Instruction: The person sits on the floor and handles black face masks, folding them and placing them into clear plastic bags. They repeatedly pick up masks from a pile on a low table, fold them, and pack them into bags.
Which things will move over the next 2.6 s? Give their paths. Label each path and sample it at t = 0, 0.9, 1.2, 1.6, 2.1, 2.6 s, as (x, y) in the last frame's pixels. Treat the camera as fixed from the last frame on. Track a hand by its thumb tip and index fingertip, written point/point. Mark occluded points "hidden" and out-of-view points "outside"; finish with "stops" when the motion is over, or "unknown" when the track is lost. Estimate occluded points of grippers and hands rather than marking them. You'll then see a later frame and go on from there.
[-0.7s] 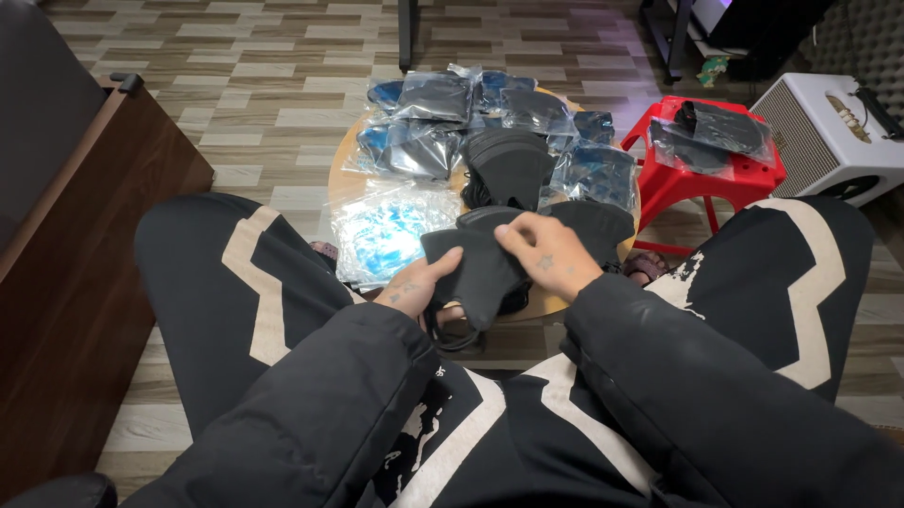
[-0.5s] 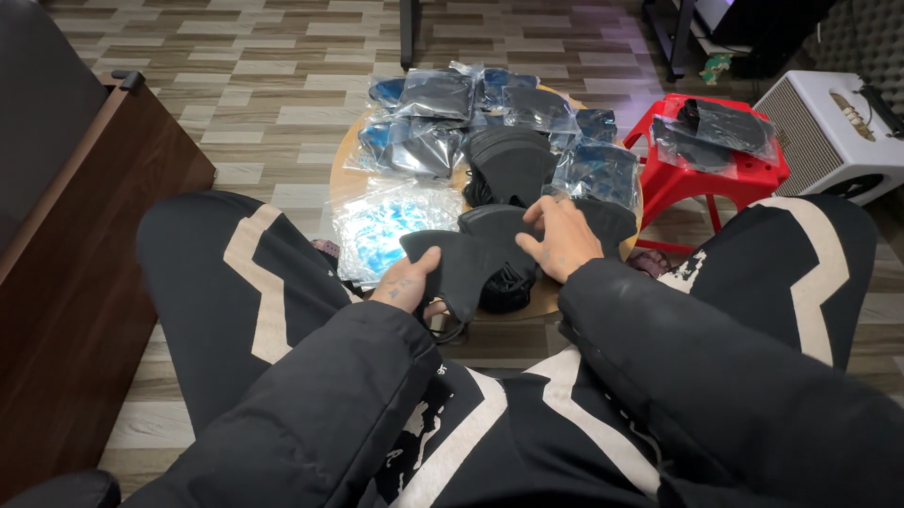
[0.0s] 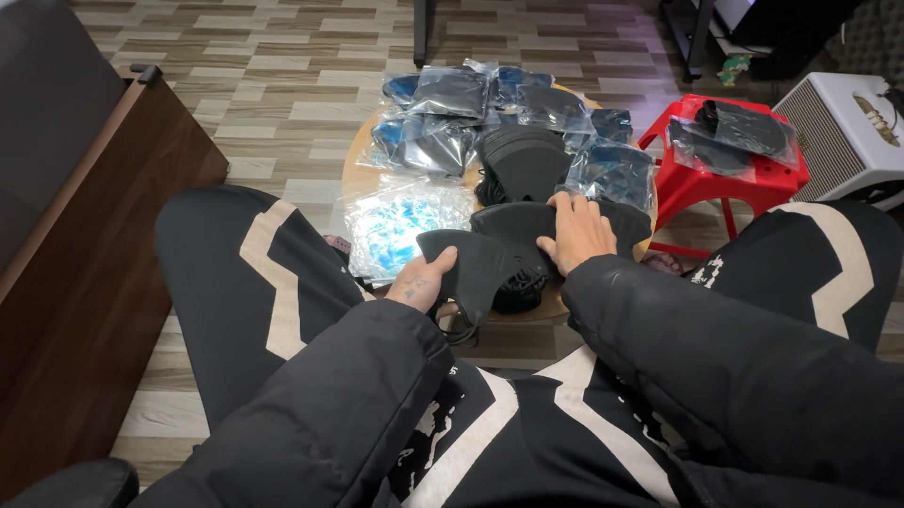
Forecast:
small stack of black face masks: (472, 268) (469, 269) (475, 270) (495, 268) (498, 266) (465, 262)
single black face mask: (520, 229) (488, 253) (493, 257) (498, 261) hidden hidden
left hand: (462, 247)/(444, 257) (483, 228)/(472, 237) (480, 212)/(477, 240) (470, 216)/(460, 241) (452, 206)/(476, 202) (453, 237)/(442, 255)
right hand: (542, 241)/(555, 207) (515, 235)/(519, 229) (518, 241)/(527, 240) (510, 229)/(512, 248) (514, 228)/(514, 257) (527, 227)/(529, 233)

